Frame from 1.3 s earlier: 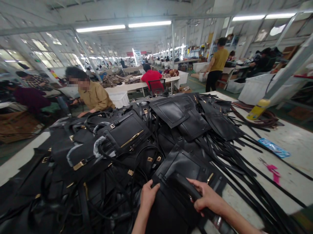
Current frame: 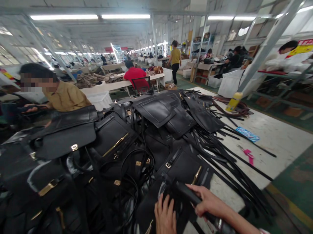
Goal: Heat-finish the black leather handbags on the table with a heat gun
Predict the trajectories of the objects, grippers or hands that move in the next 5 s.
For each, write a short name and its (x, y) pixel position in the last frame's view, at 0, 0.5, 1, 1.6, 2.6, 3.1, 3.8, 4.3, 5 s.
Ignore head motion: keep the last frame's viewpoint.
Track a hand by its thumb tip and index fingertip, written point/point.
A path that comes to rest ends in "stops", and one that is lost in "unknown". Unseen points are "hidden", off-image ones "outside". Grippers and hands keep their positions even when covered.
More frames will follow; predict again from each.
black heat gun nozzle with grey hose: (193, 198) (178, 176) (163, 182) (207, 207) (220, 223) (212, 217) (232, 185) (219, 160) (198, 158)
black leather handbag with gold clasp: (176, 185) (176, 185) (176, 185) (176, 185) (176, 185) (176, 185) (176, 185) (176, 185) (176, 194)
left hand: (170, 210)/(173, 198) (170, 214)/(173, 202) (175, 216)/(176, 203) (171, 200)/(172, 189) (178, 202)/(181, 189) (175, 201)/(181, 188) (197, 183)/(195, 170) (197, 190)/(197, 176) (191, 189)/(192, 175)
right hand: (199, 215)/(184, 186) (175, 184)/(167, 166) (161, 191)/(153, 179) (216, 226)/(197, 195) outside/(212, 219) outside/(204, 206) (243, 199)/(224, 176) (223, 168)/(213, 151) (198, 162)/(190, 151)

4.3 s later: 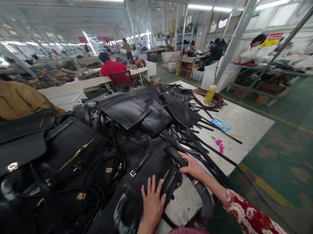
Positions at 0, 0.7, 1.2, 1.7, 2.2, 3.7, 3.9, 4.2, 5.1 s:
black heat gun nozzle with grey hose: (181, 162) (162, 162) (163, 164) (174, 163) (216, 174) (189, 186) (185, 181) (168, 163) (150, 165)
black leather handbag with gold clasp: (143, 189) (143, 202) (143, 208) (150, 198) (126, 177) (143, 199) stops
left hand: (161, 195)/(162, 181) (155, 196)/(157, 180) (140, 180)/(137, 169) (129, 189)/(130, 188) (139, 199)/(154, 185) (177, 200)/(177, 182) (176, 202)/(176, 183) (175, 207)/(175, 184) (162, 213)/(163, 194)
right hand: (182, 171)/(177, 152) (160, 167)/(156, 155) (161, 170)/(159, 157) (172, 171)/(172, 154) (214, 182)/(216, 164) (194, 199)/(183, 176) (189, 193)/(180, 173) (166, 169)/(162, 155) (148, 174)/(147, 154)

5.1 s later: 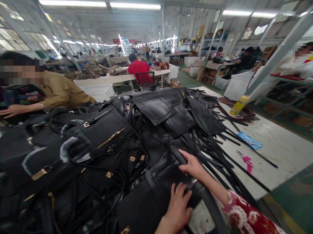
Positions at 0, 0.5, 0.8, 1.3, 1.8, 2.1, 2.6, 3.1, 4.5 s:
black heat gun nozzle with grey hose: (182, 161) (163, 184) (158, 188) (174, 187) (188, 232) (184, 225) outside outside (200, 225)
left hand: (189, 209)/(191, 191) (156, 211)/(161, 198) (155, 213)/(158, 200) (154, 202)/(156, 189) (158, 198)/(160, 185) (157, 198)/(161, 185) outside outside (178, 229)/(180, 229)
right hand: (181, 168)/(179, 150) (164, 195)/(158, 173) (159, 199)/(151, 178) (174, 201)/(169, 176) outside/(184, 224) outside/(178, 211) outside/(203, 229) outside outside/(190, 213)

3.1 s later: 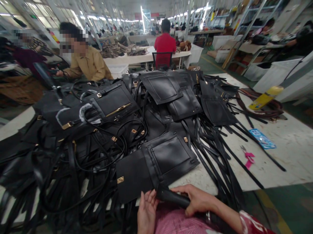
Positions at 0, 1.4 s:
black heat gun nozzle with grey hose: (177, 200) (167, 183)
left hand: (143, 194)/(149, 191) (152, 183)/(154, 184)
right hand: (184, 217)/(168, 195) (176, 200)/(163, 174)

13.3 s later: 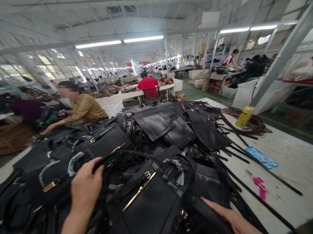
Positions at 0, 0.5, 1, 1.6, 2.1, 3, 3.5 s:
black heat gun nozzle with grey hose: hidden (179, 189) (171, 161) (174, 156) (173, 159) (156, 194) (141, 208)
black leather handbag with gold zipper: (151, 203) (154, 197) (155, 193) (162, 188) (161, 190) (144, 218) (146, 222)
left hand: (103, 167)/(102, 160) (149, 220)/(152, 197) (149, 191)/(149, 181) (156, 171)/(160, 162) (159, 170)/(161, 161) (113, 217)/(115, 208) (118, 218)/(119, 211)

